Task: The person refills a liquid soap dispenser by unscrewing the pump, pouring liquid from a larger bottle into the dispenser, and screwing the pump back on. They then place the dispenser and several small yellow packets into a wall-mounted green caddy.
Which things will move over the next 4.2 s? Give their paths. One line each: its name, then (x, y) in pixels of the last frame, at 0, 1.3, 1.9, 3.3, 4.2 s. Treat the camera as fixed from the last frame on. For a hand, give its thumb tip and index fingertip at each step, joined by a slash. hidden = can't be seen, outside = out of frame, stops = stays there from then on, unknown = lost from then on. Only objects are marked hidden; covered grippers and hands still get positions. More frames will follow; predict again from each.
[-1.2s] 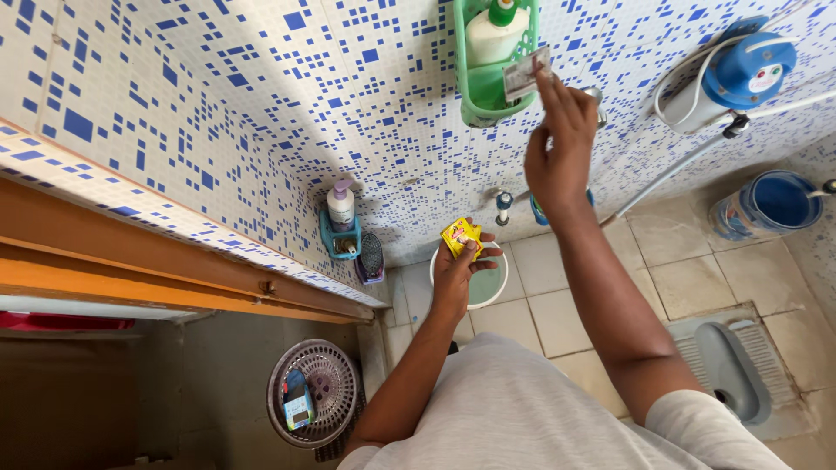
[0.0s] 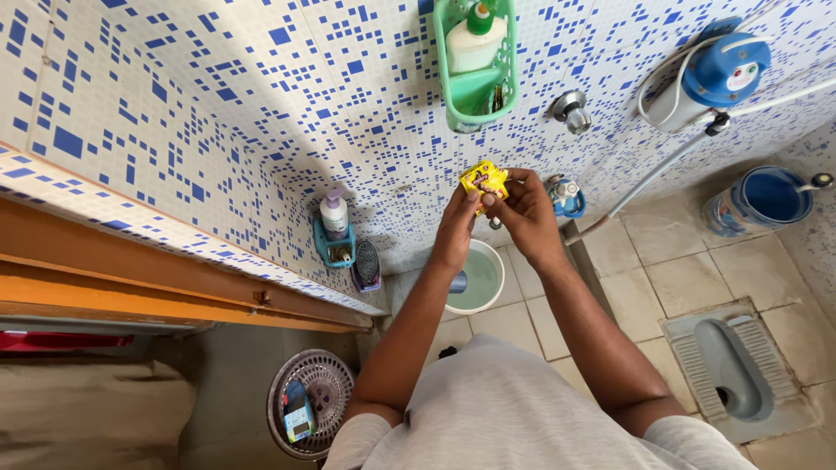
bunch of small yellow packets: (483, 181) (469, 235) (451, 245) (458, 247) (452, 243)
left hand: (471, 193)/(482, 172) (456, 248)/(450, 221) (463, 255)/(448, 231) (465, 248)/(463, 236) (458, 245)/(456, 234)
right hand: (489, 200)/(500, 179) (481, 241)/(491, 233) (476, 251)/(472, 240) (523, 143)/(504, 94) (489, 145)/(469, 106)

